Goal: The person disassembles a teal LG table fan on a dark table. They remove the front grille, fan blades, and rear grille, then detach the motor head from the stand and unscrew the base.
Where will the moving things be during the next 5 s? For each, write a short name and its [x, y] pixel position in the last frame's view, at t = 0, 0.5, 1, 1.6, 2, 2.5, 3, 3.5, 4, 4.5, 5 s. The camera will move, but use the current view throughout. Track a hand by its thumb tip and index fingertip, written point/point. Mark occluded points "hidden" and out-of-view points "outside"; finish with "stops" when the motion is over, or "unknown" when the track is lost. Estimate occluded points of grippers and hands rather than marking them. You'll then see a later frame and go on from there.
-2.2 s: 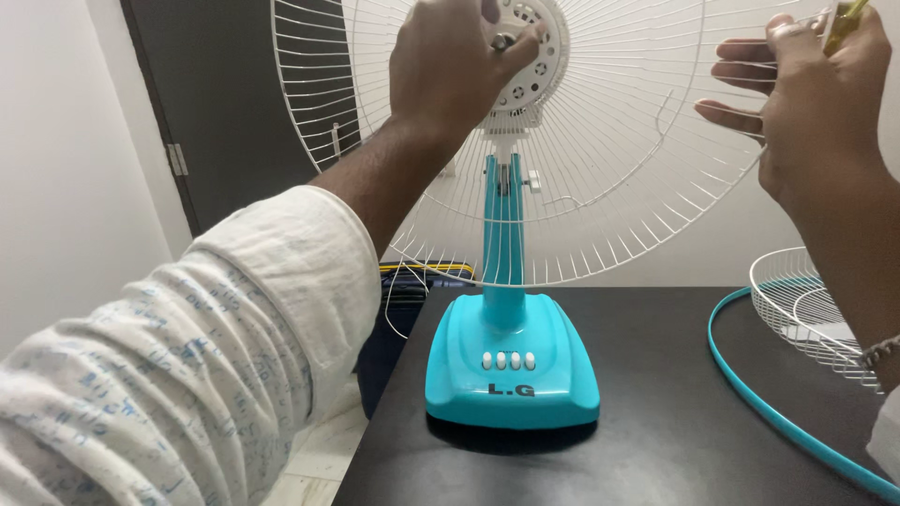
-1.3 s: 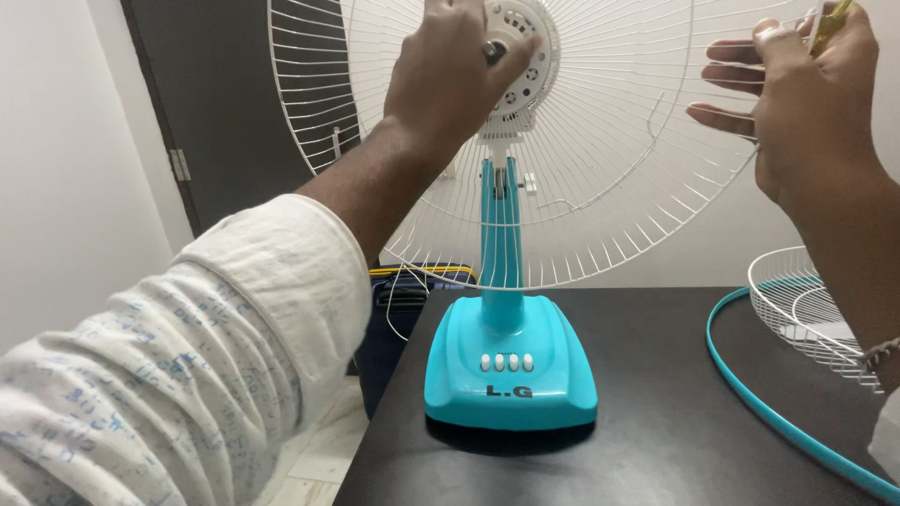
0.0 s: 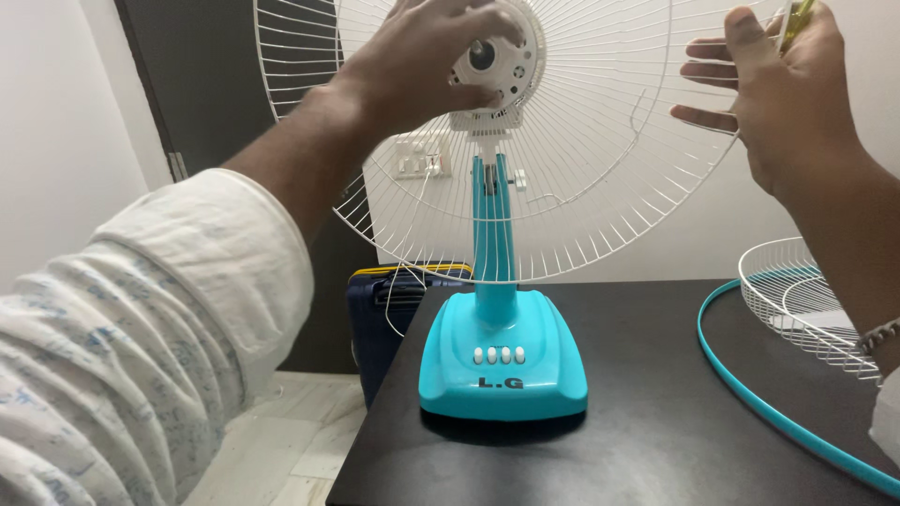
yellow-handled screwdriver: [796, 21] [790, 24] [786, 22] [793, 19] [795, 22] [789, 27] [793, 31] [805, 32] [810, 45] [792, 52] [796, 45]
left hand: [495, 100]/[505, 36] [473, 90]/[513, 48] [487, 87]/[500, 30] [502, 87]/[484, 11] [481, 86]/[520, 38] [501, 82]/[491, 21] [499, 66]/[449, 47] [496, 90]/[499, 34] [508, 80]/[480, 24] [508, 60]/[492, 27] [504, 89]/[513, 34]
right hand: [740, 20]/[751, 11] [732, 24]/[753, 10] [729, 25]/[753, 10] [727, 29]/[750, 20] [731, 30]/[758, 14] [723, 30]/[755, 11] [725, 37]/[761, 14] [749, 26]/[767, 21] [744, 39]/[772, 36] [723, 60]/[757, 40] [734, 64]/[762, 39]

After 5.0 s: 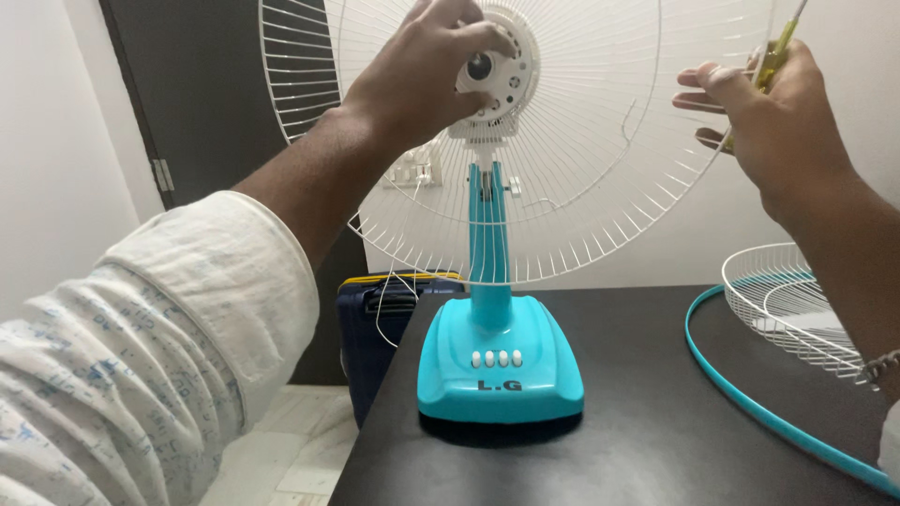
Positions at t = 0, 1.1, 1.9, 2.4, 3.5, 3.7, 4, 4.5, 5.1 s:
yellow-handled screwdriver: [773, 59] [771, 59] [761, 68] [757, 75] [748, 79] [746, 77] [742, 84] stops
left hand: [496, 97]/[504, 44] [505, 92]/[495, 26] [494, 103]/[501, 40] [496, 100]/[485, 25] [500, 94]/[468, 32] [500, 70]/[463, 25] [505, 89]/[471, 25] [502, 65]/[458, 34] [493, 78]/[454, 42]
right hand: [716, 76]/[742, 52] [713, 62]/[733, 54] [696, 90]/[721, 72] [700, 94]/[724, 75] [682, 99]/[713, 76] stops

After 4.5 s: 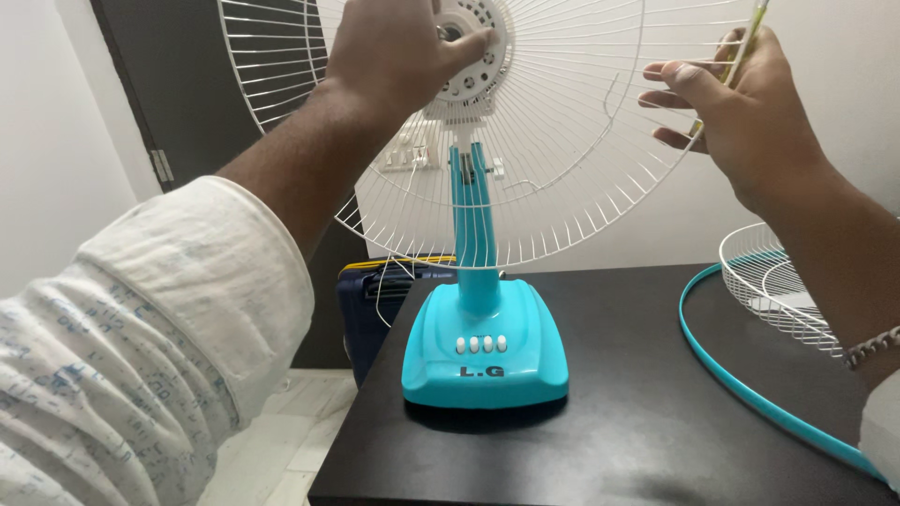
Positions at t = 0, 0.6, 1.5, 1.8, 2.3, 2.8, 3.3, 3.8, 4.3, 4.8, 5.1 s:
yellow-handled screwdriver: [745, 45] [742, 49] [738, 60] [731, 64] [736, 61] [731, 64] [737, 58] [736, 58] [738, 53] [734, 57] [734, 60]
left hand: [488, 40]/[442, 10] [481, 55]/[440, 19] [478, 76]/[438, 24] [455, 74]/[428, 27] [460, 76]/[429, 26] [467, 72]/[436, 21] [475, 61]/[444, 18] [475, 76]/[442, 13] [476, 37]/[429, 23] [464, 79]/[436, 19] [475, 58]/[441, 25]
right hand: [687, 72]/[707, 47] [683, 72]/[708, 46] [678, 79]/[704, 56] [672, 85]/[699, 63] [675, 81]/[701, 48] [670, 88]/[695, 57] [683, 81]/[705, 48] [682, 77]/[707, 51] [680, 76]/[704, 49] [678, 82]/[704, 51] [672, 80]/[703, 48]

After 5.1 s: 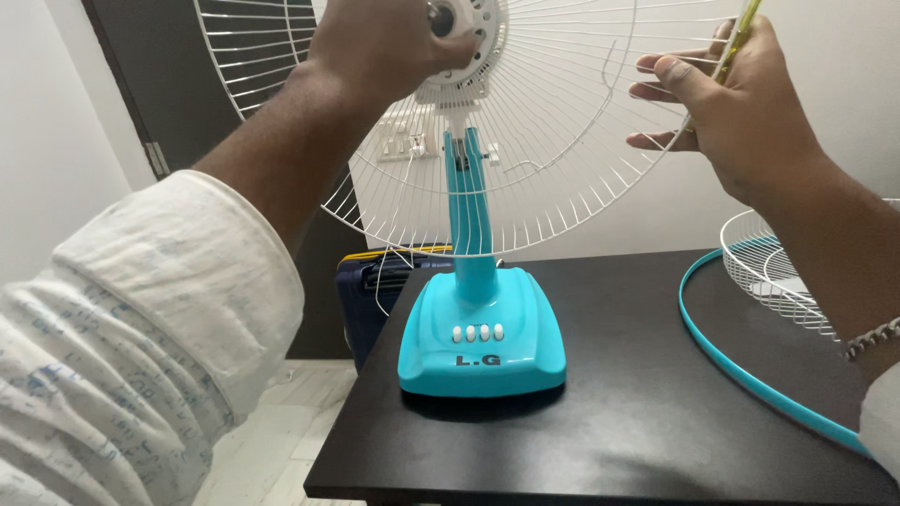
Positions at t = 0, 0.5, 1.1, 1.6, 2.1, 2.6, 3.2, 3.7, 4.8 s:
white plastic lock nut: [443, 21] [443, 19] [441, 13] [445, 30] [444, 9] [443, 31] outside [108, 154] [672, 208]
white wire rear grille: [447, 27] [447, 25] [447, 25] [450, 34] [452, 22] [460, 41] [454, 41] [473, 44] outside
yellow-handled screwdriver: [735, 41] [734, 44] [735, 44] [744, 28] [760, 0] outside outside outside outside
left hand: [469, 43]/[434, 9] [471, 55]/[437, 12] [472, 35]/[414, 20] [466, 67]/outside [475, 18]/outside [465, 53]/outside outside [174, 126]/[115, 119] [725, 213]/[672, 204]
right hand: [672, 63]/[704, 29] [668, 69]/[708, 24] [674, 66]/[699, 43] [680, 62]/[704, 37] [697, 38]/[711, 20] [710, 22]/[726, 16] [729, 8]/outside [800, 27]/[801, 18] outside

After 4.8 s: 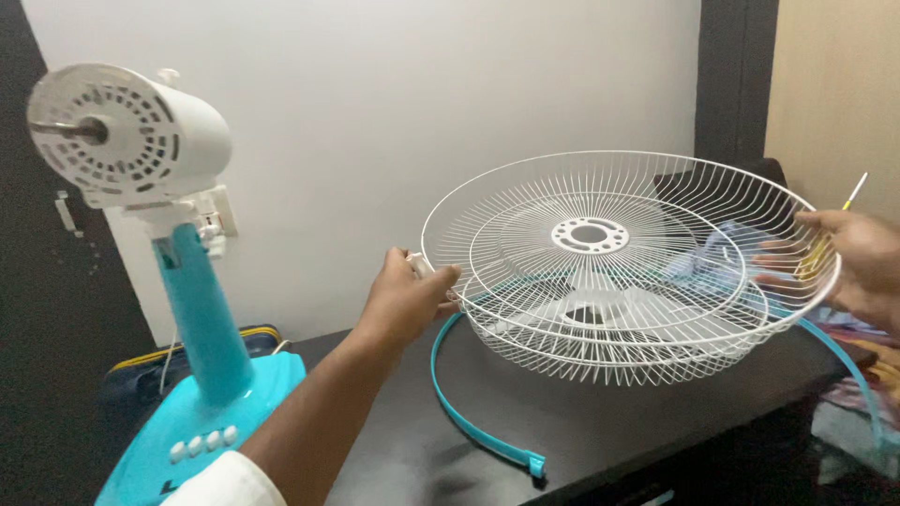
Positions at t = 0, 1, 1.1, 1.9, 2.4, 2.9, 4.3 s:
white plastic lock nut: [419, 264] [473, 249] [482, 249] [616, 263] [665, 264] [658, 278] [646, 304]
white wire rear grille: [589, 235] [600, 276] [597, 279] stops
yellow-handled screwdriver: [824, 242] [817, 240] [814, 227] [662, 240] [703, 222] [677, 239] [544, 422]
left hand: [454, 264]/[425, 259] [485, 265]/[460, 248] [500, 257]/[469, 240] [618, 287]/[627, 235] [554, 294]/[538, 260] [498, 260]/[487, 246] [353, 485]/[360, 457]
right hand: [810, 217]/[774, 240] [777, 268]/[792, 286] [769, 255]/[783, 275] [618, 262]/[626, 257] [673, 266]/[700, 254] [665, 276]/[695, 275] [514, 458]/[530, 456]

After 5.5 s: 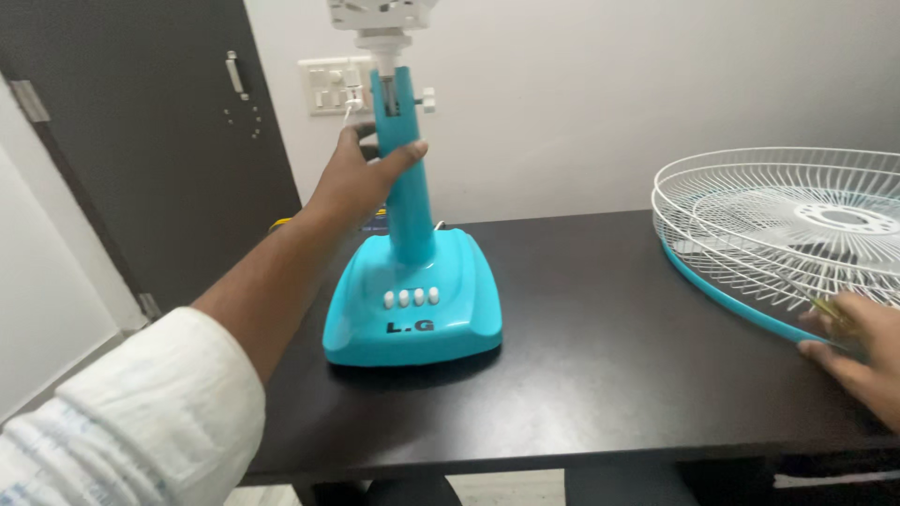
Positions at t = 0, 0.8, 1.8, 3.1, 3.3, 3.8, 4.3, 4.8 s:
yellow-handled screwdriver: [835, 318] [765, 308] [779, 289] [754, 296] [754, 297] [745, 296] [750, 298] [758, 276]
teal table fan body with motor: [408, 208] [384, 194] [378, 203] [425, 219] stops
teal plastic grille rim band: [731, 304] [707, 263] hidden hidden hidden hidden hidden hidden
left hand: [422, 148]/[374, 131] [416, 126]/[394, 100] [442, 230]/[450, 185] [475, 257]/[484, 221] [481, 255]/[494, 219] [464, 267]/[493, 223] [452, 298]/[455, 275] [450, 270]/[446, 249]
right hand: [801, 347]/[811, 331] [724, 343]/[738, 323] [720, 299]/[738, 308] [704, 300]/[715, 312] [705, 296]/[723, 317] [701, 298]/[721, 319] [704, 295]/[725, 322] [712, 269]/[707, 284]

